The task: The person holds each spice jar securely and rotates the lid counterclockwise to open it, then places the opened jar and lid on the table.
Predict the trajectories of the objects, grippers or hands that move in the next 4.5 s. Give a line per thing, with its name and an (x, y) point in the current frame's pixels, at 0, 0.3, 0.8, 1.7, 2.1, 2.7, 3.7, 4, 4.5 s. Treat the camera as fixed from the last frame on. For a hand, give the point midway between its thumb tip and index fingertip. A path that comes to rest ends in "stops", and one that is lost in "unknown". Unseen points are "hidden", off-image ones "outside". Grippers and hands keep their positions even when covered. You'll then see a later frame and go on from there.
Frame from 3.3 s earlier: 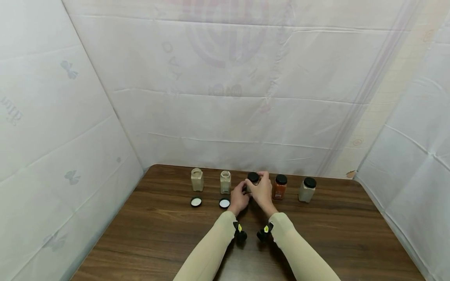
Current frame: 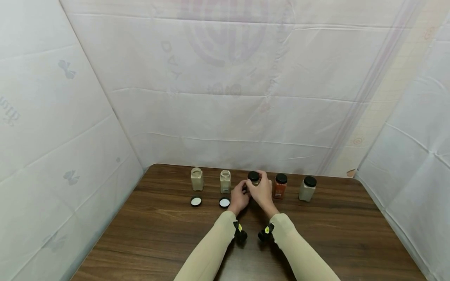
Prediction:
black round spice jar lid: (254, 176) (253, 176) (254, 176) (253, 174) (254, 173) (258, 174) (263, 171) (264, 173) (265, 182)
right hand: (247, 176) (247, 176) (247, 176) (247, 174) (247, 173) (251, 174) (255, 172) (255, 173) (256, 180)

